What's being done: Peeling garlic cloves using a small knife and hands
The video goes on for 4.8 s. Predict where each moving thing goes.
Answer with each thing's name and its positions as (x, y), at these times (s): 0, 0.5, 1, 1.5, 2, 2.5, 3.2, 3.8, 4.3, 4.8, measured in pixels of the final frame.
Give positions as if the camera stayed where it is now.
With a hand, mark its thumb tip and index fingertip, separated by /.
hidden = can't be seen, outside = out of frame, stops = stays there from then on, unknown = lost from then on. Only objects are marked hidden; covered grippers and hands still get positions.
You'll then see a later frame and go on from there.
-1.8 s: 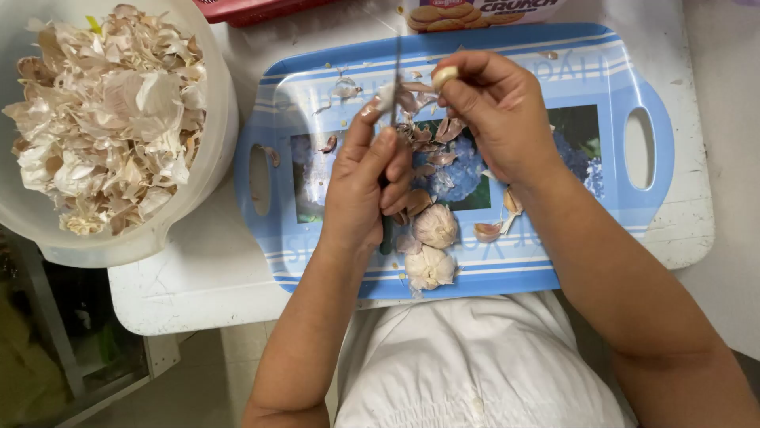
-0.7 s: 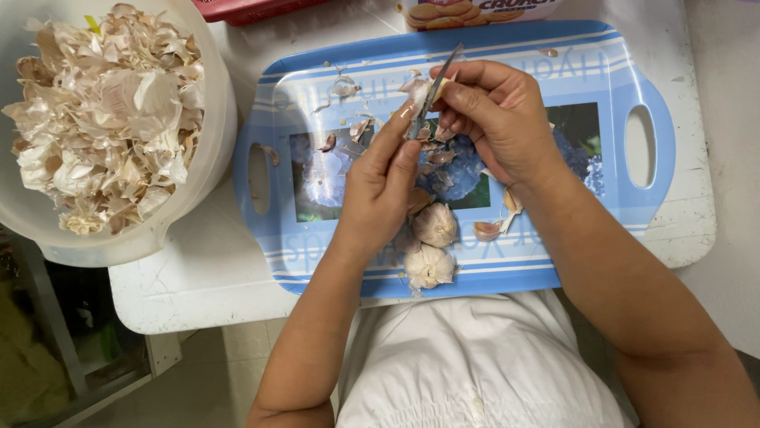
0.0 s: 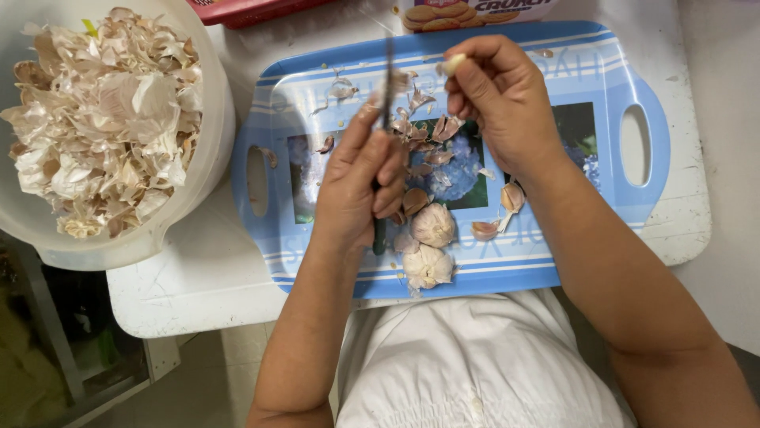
small dark-handled knife: (386, 119) (407, 124) (416, 131) (413, 130) (418, 130) (386, 118) (407, 125) (416, 133) (416, 134) (392, 122)
small pale peeled garlic clove: (454, 64) (443, 82) (430, 88) (426, 94) (424, 95) (428, 95) (439, 86) (427, 98) (428, 96) (422, 100)
left hand: (385, 139)/(389, 99) (409, 143)/(405, 98) (422, 152)/(406, 101) (417, 147)/(413, 100) (419, 150)/(403, 94) (388, 133)/(379, 93) (408, 144)/(406, 100) (419, 153)/(405, 101) (419, 154)/(413, 109) (399, 143)/(387, 99)
right hand: (457, 66)/(452, 59) (455, 74)/(450, 65) (435, 100)/(435, 69) (428, 112)/(427, 84) (430, 111)/(425, 75) (431, 107)/(426, 76) (440, 100)/(435, 67) (432, 109)/(427, 83) (425, 112)/(427, 93) (422, 111)/(424, 88)

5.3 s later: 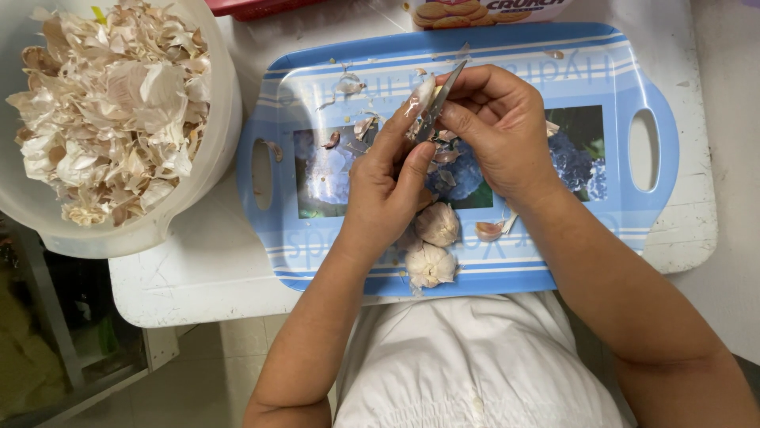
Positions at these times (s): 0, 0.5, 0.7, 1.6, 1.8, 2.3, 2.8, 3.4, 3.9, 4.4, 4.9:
small dark-handled knife: (423, 128) (395, 118) (425, 129) (383, 114) (424, 128) (422, 127) (420, 126) (405, 120) (429, 129) (426, 129) (400, 118)
small pale peeled garlic clove: (437, 94) (438, 92) (435, 93) (441, 88) (435, 90) (441, 89) (448, 83) (448, 85) (443, 87) (443, 88) (436, 98)
left hand: (428, 148)/(420, 97) (401, 136)/(388, 90) (426, 147)/(411, 85) (392, 134)/(379, 89) (422, 148)/(404, 86) (422, 149)/(420, 99) (418, 146)/(398, 86) (407, 139)/(401, 95) (429, 150)/(419, 89) (428, 147)/(426, 101) (404, 136)/(396, 92)
right hand: (434, 108)/(442, 87) (441, 104)/(444, 74) (440, 104)/(447, 79) (442, 99)/(448, 74) (440, 101)/(453, 79) (437, 110)/(448, 81) (452, 91)/(455, 68) (453, 87)/(455, 58) (451, 94)/(447, 70) (448, 97)/(445, 74) (444, 103)/(437, 78)

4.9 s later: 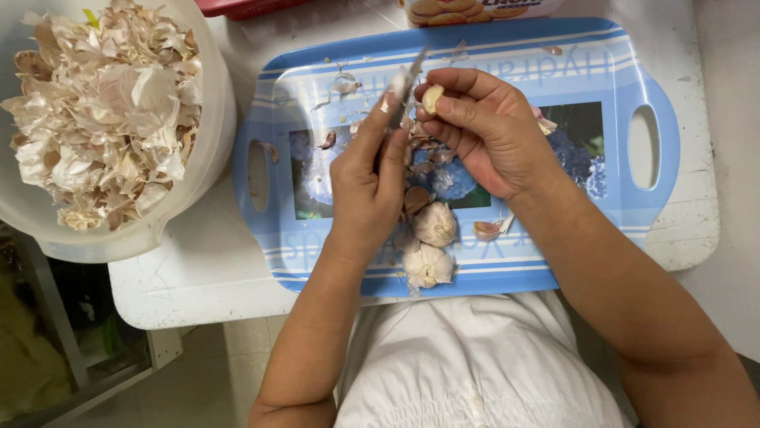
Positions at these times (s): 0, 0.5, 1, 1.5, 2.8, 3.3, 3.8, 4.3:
small dark-handled knife: (395, 119) (423, 130) (416, 127) (425, 132) (420, 129) (421, 130) (419, 128) (411, 124)
small pale peeled garlic clove: (432, 99) (439, 90) (438, 94) (443, 87) (438, 89) (432, 95) (436, 100) (434, 93)
left hand: (400, 137)/(391, 93) (425, 150)/(421, 98) (416, 144)/(418, 101) (425, 152)/(421, 101) (418, 148)/(422, 106) (420, 150)/(413, 97) (419, 145)/(423, 99) (411, 145)/(401, 94)
right hand: (439, 104)/(432, 78) (444, 102)/(440, 71) (445, 104)/(440, 70) (448, 98)/(441, 65) (443, 106)/(434, 68) (432, 113)/(431, 83) (435, 111)/(439, 90) (443, 100)/(434, 71)

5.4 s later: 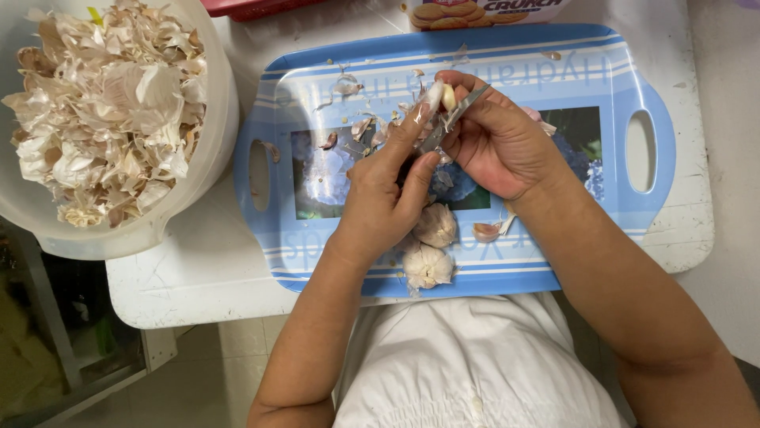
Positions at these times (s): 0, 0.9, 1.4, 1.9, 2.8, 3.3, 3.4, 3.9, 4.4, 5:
small dark-handled knife: (431, 139) (431, 138) (432, 134) (433, 139) (441, 130) (401, 122) (425, 133) (421, 130) (426, 133) (415, 129)
left hand: (430, 158)/(427, 104) (430, 157)/(422, 98) (431, 152)/(438, 107) (431, 159)/(421, 98) (428, 155)/(443, 122) (398, 138)/(397, 97) (422, 144)/(412, 88) (419, 149)/(421, 106) (425, 153)/(410, 93) (416, 148)/(405, 97)
right hand: (459, 94)/(446, 79) (455, 91)/(437, 79) (448, 97)/(429, 90) (455, 94)/(434, 87) (451, 100)/(429, 89) (454, 101)/(432, 88) (455, 100)/(434, 85) (446, 115)/(433, 82) stops

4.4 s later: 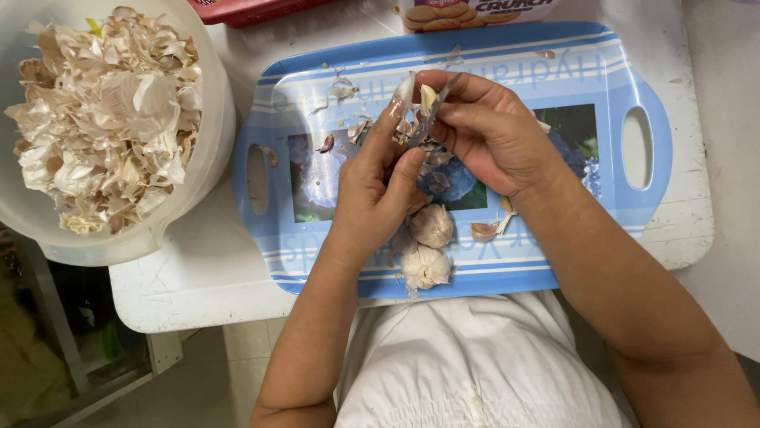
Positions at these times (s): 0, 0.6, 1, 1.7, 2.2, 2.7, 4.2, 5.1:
small dark-handled knife: (418, 134) (408, 131) (409, 129) (409, 129) (411, 130) (388, 120) (368, 128) (369, 134)
left hand: (417, 154)/(401, 94) (409, 149)/(397, 99) (411, 149)/(411, 105) (410, 149)/(409, 106) (410, 149)/(399, 95) (393, 141)/(383, 97) (372, 144)/(355, 100) (378, 142)/(355, 91)
right hand: (440, 111)/(424, 81) (435, 112)/(429, 83) (432, 117)/(431, 87) (431, 110)/(427, 82) (433, 106)/(421, 79) (432, 109)/(420, 78) (445, 64)/(451, 50) (410, 211)/(401, 202)

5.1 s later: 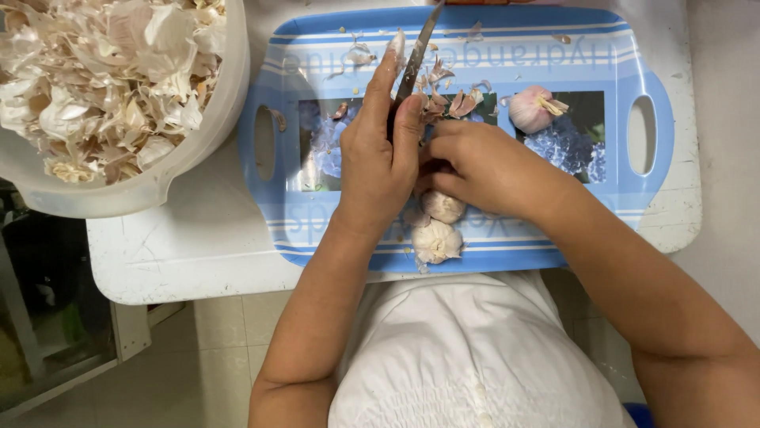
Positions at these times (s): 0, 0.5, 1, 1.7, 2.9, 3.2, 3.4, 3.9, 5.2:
small dark-handled knife: (403, 93) (410, 101) (408, 96) (453, 98) (451, 100) (430, 80) (404, 70) (431, 89) (431, 85)
garlic clove with pinkish-brown skin: (424, 175) (438, 107) (437, 118) (467, 71) (466, 84) (461, 87) (460, 96) (475, 75) (452, 98)
left hand: (412, 102)/(393, 45) (439, 118)/(413, 60) (423, 109)/(425, 67) (451, 117)/(454, 73) (450, 114)/(448, 86) (431, 98)/(427, 62) (408, 89)/(401, 55) (431, 108)/(416, 49) (429, 101)/(432, 61)
right hand: (427, 182)/(417, 175) (442, 111)/(436, 98) (447, 117)/(436, 103) (477, 77)/(476, 53) (460, 100)/(474, 78) (469, 92)/(463, 66) (467, 104)/(457, 76) (485, 72)/(479, 54) (463, 97)/(455, 78)

